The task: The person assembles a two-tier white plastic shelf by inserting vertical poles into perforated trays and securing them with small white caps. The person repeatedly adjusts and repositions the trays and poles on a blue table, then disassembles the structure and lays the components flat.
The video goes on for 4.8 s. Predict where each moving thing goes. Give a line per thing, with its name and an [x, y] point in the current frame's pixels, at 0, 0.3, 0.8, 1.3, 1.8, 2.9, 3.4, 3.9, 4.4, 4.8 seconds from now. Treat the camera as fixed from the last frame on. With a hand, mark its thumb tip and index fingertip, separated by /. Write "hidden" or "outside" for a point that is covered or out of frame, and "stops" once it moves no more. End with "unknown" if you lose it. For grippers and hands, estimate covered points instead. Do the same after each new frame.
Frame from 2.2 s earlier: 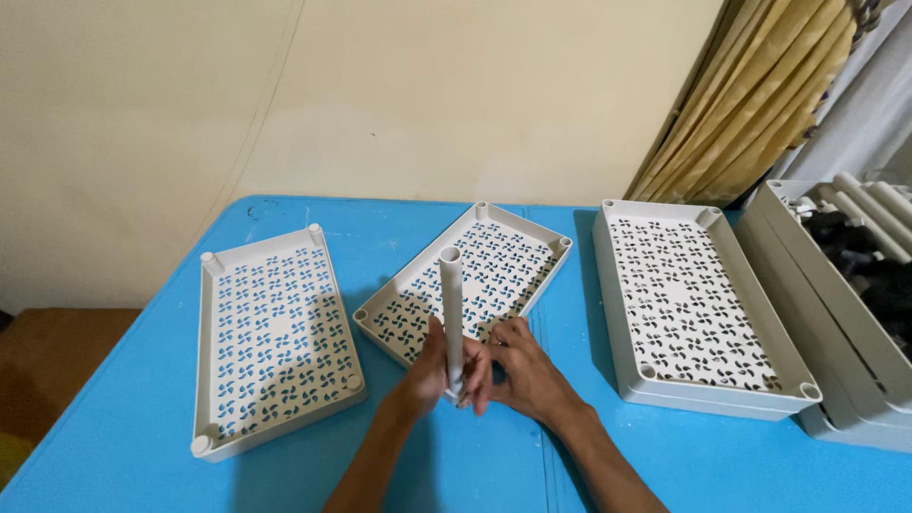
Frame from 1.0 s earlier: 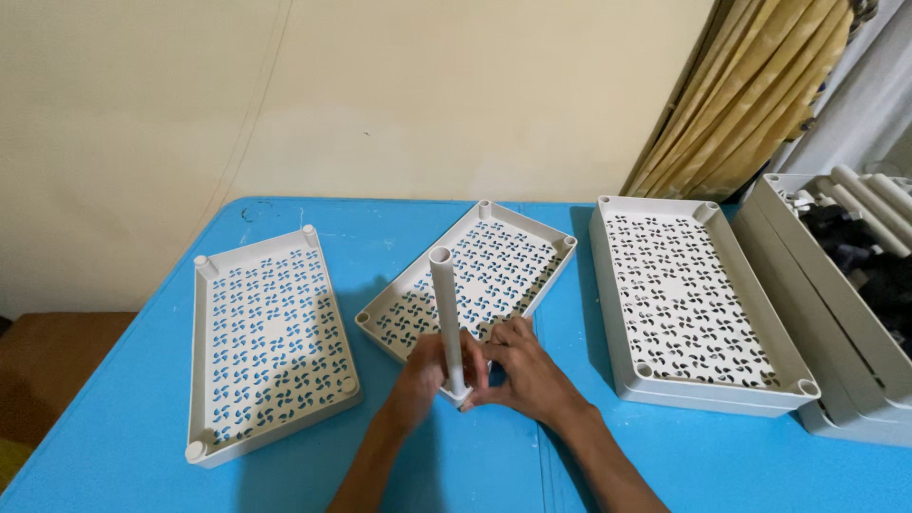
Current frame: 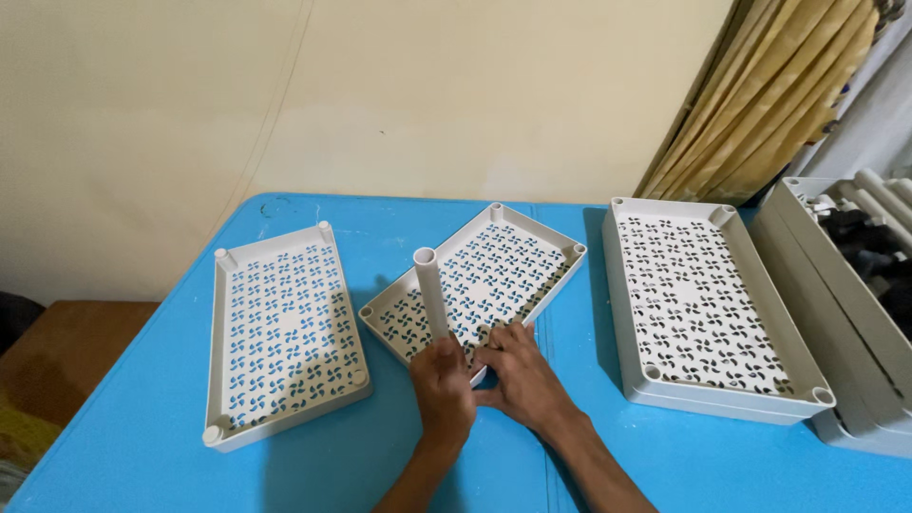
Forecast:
white plastic pole: [435, 316] [447, 330] [453, 334] [446, 318] [441, 315] [457, 307] [425, 310] [453, 310] [461, 323] [531, 346]
left hand: [442, 335]/[458, 373] [434, 341]/[476, 379] [415, 335]/[478, 389] [432, 337]/[451, 381] [444, 338]/[459, 372] [466, 349]/[480, 339] [470, 354]/[443, 353] [473, 341]/[467, 344] [479, 340]/[480, 350] [513, 378]/[511, 366]
right hand: [471, 404]/[479, 374] [470, 420]/[481, 384] [474, 425]/[477, 381] [468, 415]/[474, 368] [467, 405]/[475, 368] [473, 409]/[485, 359] [471, 408]/[484, 359] [481, 406]/[477, 352] [509, 355]/[508, 355] [551, 417]/[549, 397]

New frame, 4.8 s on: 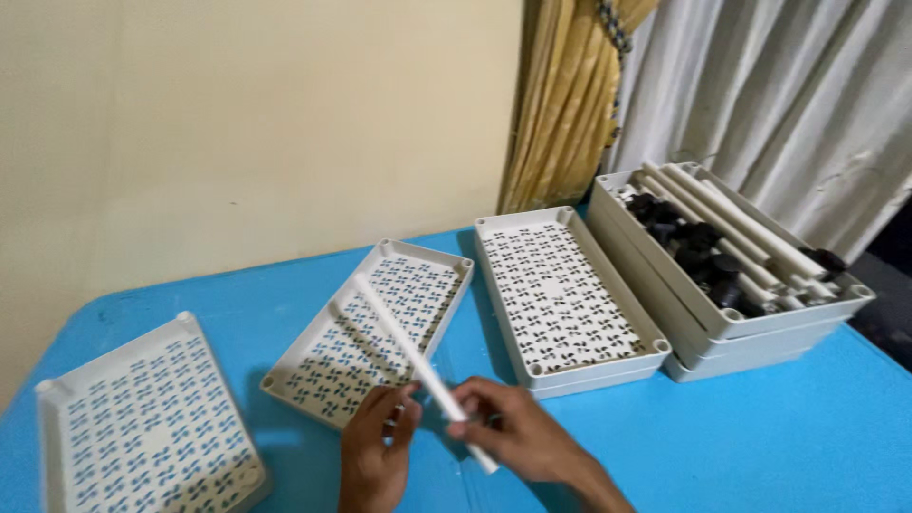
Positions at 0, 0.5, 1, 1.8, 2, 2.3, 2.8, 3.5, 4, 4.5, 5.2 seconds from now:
white plastic pole: [425, 370] [755, 227] [756, 213] [738, 218] [738, 218] [738, 218] [738, 218] [738, 218] [738, 218] [738, 218] hidden
white perforated tray: [373, 335] [373, 335] [373, 335] [387, 331] [384, 327] [394, 337] [395, 338] [512, 288] [568, 287] [565, 278] [565, 278]
small white cap: [251, 477] [251, 477] [251, 477] [251, 477] [251, 477] [251, 477] [251, 477] [251, 477] [251, 477] [251, 477] [263, 448]
left hand: [415, 405]/[414, 394] [486, 432]/[473, 400] [499, 384]/[489, 361] [388, 389]/[379, 373] [377, 405]/[367, 403] [398, 417]/[403, 408] [333, 395]/[322, 381] [471, 367]/[454, 345] [552, 350]/[518, 329] [476, 391]/[434, 361] outside/[73, 510]
right hand: [451, 432]/[448, 414] [777, 309]/[788, 288] [793, 235]/[790, 228] [692, 271]/[702, 258] [524, 363]/[527, 338] [421, 449]/[418, 389] [434, 435]/[445, 403] [600, 371]/[610, 332] [653, 361]/[666, 323] [577, 400]/[598, 354] [393, 485]/[396, 434]

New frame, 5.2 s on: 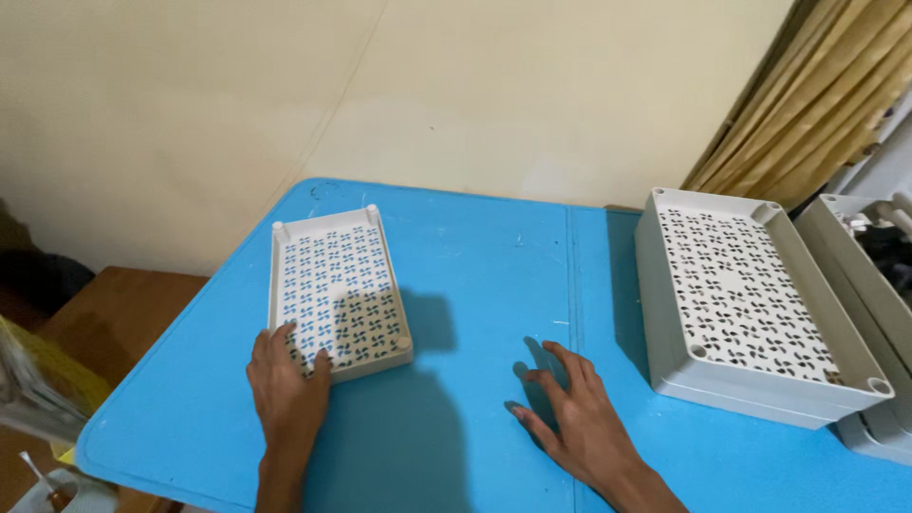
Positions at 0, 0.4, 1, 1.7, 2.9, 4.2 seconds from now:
white perforated tray with corner caps: [338, 295] [412, 302] [517, 306] [518, 303] [545, 311] [542, 306]
small white cap: [403, 343] [471, 367] [513, 372] [570, 379] hidden hidden
left hand: [322, 357]/[284, 327] [388, 365]/[359, 325] [502, 370]/[474, 333] [519, 388]/[478, 376] [501, 413]/[486, 339] [498, 387]/[488, 376]
right hand: [518, 413]/[530, 373] [499, 402]/[512, 362] [559, 377]/[591, 397] [567, 384]/[584, 373] [495, 393]/[517, 386] [541, 402]/[552, 386]

